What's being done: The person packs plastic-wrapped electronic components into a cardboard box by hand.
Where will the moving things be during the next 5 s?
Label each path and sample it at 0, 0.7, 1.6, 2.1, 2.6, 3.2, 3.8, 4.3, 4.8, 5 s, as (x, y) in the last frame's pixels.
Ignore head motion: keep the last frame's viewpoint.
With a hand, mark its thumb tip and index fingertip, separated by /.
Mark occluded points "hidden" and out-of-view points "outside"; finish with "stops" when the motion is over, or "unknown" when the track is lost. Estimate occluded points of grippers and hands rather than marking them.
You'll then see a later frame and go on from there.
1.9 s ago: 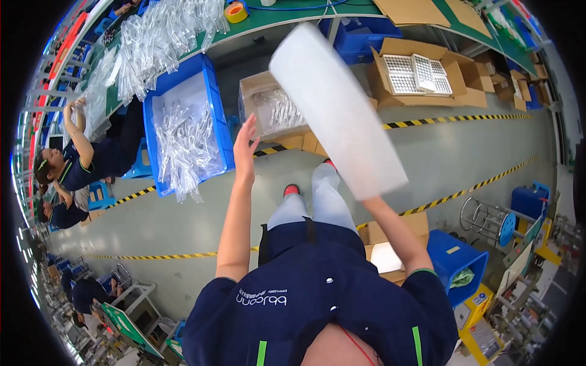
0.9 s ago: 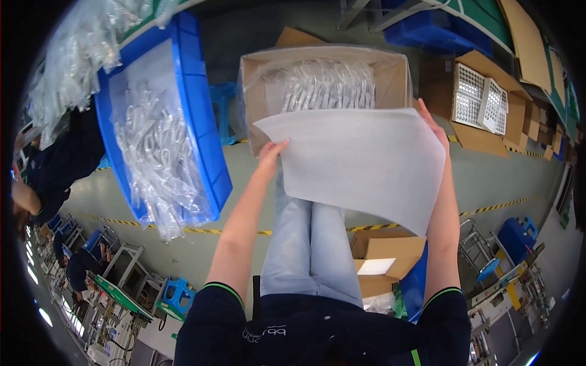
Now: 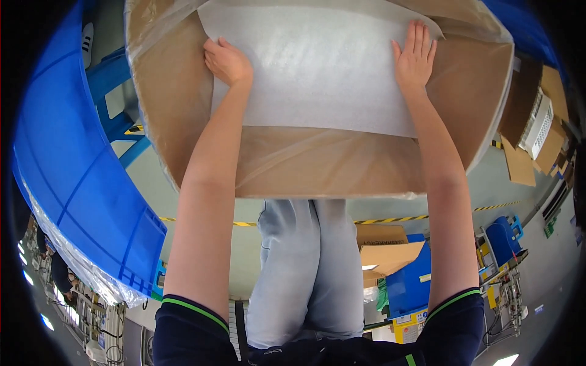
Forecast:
bagged white cable: hidden hidden hidden hidden (38, 224) hidden (411, 262) (386, 106) (332, 70) (270, 19)
left hand: (224, 39)/(215, 41) (323, 29)/(330, 5) (289, 124)/(306, 83) (268, 146)/(274, 113) (49, 205)/(38, 204) unknown
right hand: (395, 40)/(415, 23) (361, 29)/(370, 8) (349, 91)/(379, 60) (362, 119)/(378, 89) (353, 160)/(356, 141) (141, 242)/(126, 210) (396, 120)/(371, 100) (378, 67)/(374, 68) (316, 74)/(306, 51) (243, 27)/outside

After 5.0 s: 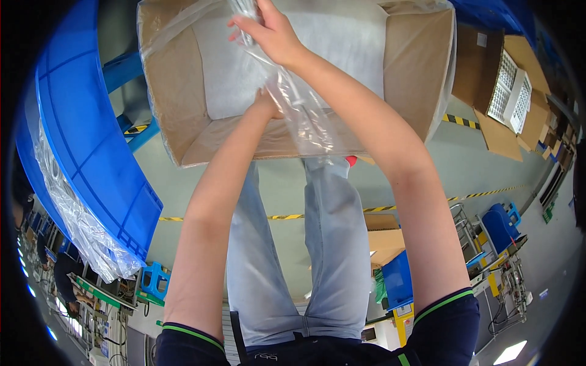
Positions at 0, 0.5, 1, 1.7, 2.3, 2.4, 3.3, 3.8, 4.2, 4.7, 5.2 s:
bagged white cable: (249, 23) (368, 46) (385, 58) stops
bagged white cable: hidden hidden hidden hidden hidden hidden (50, 210) (331, 84) (317, 38) (378, 51) (380, 50)
left hand: (293, 106)/(287, 79) (285, 107)/(280, 74) (282, 106)/(277, 73) (276, 108)/(280, 76) (77, 178)/(60, 160) (63, 175)/(56, 163) (201, 297)/(202, 286) (255, 181)/(250, 163) (309, 120)/(298, 95) (306, 125)/(301, 114) (302, 109)/(305, 101)
right hand: (230, 29)/(237, 4) (357, 53)/(371, 49) (373, 68)/(379, 80) (367, 91)/(368, 75) (399, 113)/(391, 109) (391, 118)/(383, 115) (177, 173)/(177, 128) (326, 78)/(317, 74) (311, 49)/(323, 44) (367, 63)/(380, 63) (371, 64)/(379, 74)

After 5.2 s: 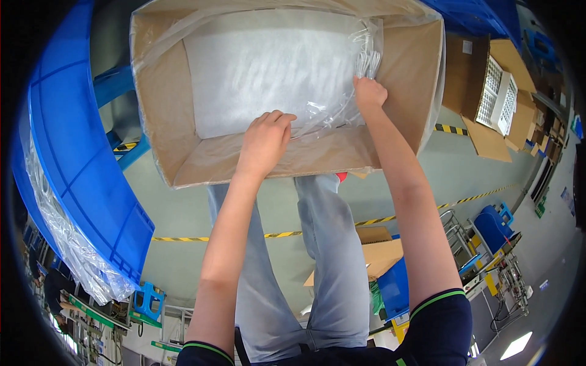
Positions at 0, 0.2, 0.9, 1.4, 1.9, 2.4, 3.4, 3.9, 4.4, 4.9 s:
left hand: (288, 128)/(291, 119) (254, 141)/(257, 132) (227, 157)/(230, 147) (213, 234)/(206, 217) (243, 254)/(205, 220) (243, 234)/(227, 206) (166, 277)/(150, 255) (98, 204)/(75, 200) (68, 122)/(55, 126) (52, 174)/(28, 179)
right hand: (354, 77)/(362, 87) (336, 106)/(340, 98) (329, 115)/(340, 103) (311, 195)/(309, 178) (388, 266)/(387, 259) unknown

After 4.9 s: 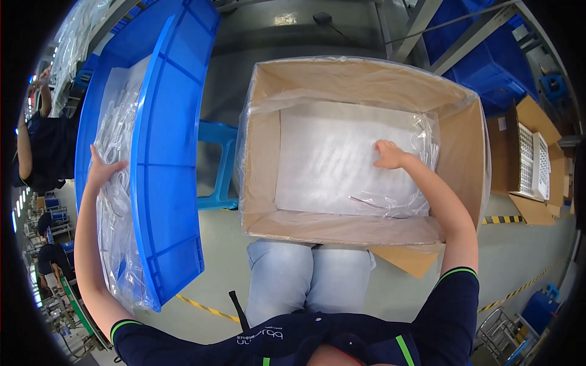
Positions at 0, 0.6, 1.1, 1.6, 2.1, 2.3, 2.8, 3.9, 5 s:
bagged white cable: hidden (100, 147) (99, 150) (75, 142) (491, 175) (445, 121) (418, 160) (424, 153) (418, 199)
left hand: (120, 162)/(95, 144) (106, 170)/(86, 143) (104, 164)/(96, 155) (69, 121)/(74, 110) unknown
right hand: (376, 164)/(377, 146) (376, 162)/(383, 141) (371, 137)/(375, 132) (324, 149)/(314, 132) unknown

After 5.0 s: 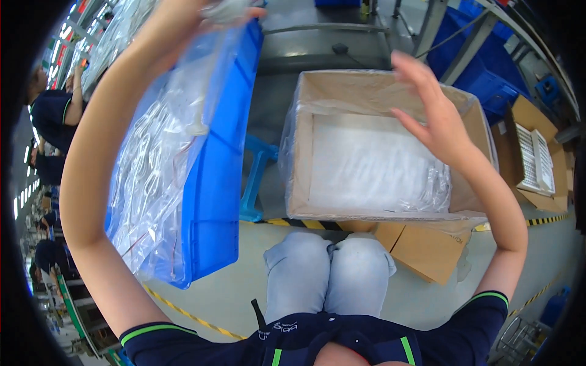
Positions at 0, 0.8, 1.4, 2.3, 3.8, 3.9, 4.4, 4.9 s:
bagged white cable: (220, 18) (407, 134) (419, 168) (427, 172) (427, 172) (427, 172) hidden hidden
bagged white cable: hidden hidden hidden hidden (517, 73) (467, 133) (411, 133) (420, 170)
left hand: outside (399, 170)/(392, 159) (408, 196)/(400, 178) (386, 192)/(379, 178) (496, 56)/(490, 38) (452, 124)/(466, 120) (394, 153)/(391, 126) (402, 203)/(401, 177)
right hand: (399, 112)/(395, 66) (404, 120)/(414, 104) (408, 154)/(422, 159) (421, 186)/(420, 176) (463, 98)/(419, 116) (474, 93)/(430, 101) (413, 116)/(408, 117) (409, 162)/(414, 143)

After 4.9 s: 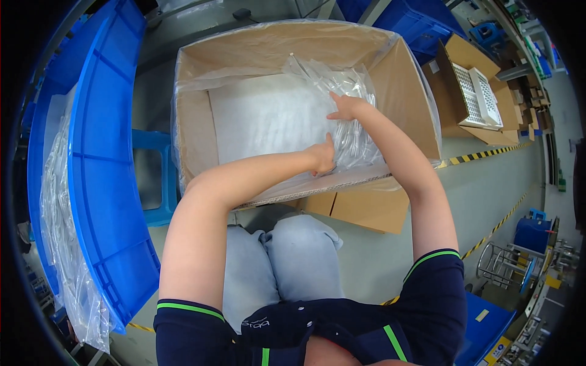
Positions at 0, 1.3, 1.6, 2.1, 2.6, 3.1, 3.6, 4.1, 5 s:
bagged white cable: hidden hidden hidden (82, 162) (55, 141) (201, 7) (330, 90) (319, 70) (331, 122)
left hand: (331, 164)/(325, 135) (255, 184)/(261, 177) unknown
right hand: (331, 117)/(333, 94) (312, 117)/(298, 112) (340, 89)/(318, 76) (320, 93)/(294, 77) (334, 87)/(309, 72) (323, 52)/(301, 43) (319, 72)/(328, 28) (330, 41)/(323, 41) (316, 107)/(325, 99)

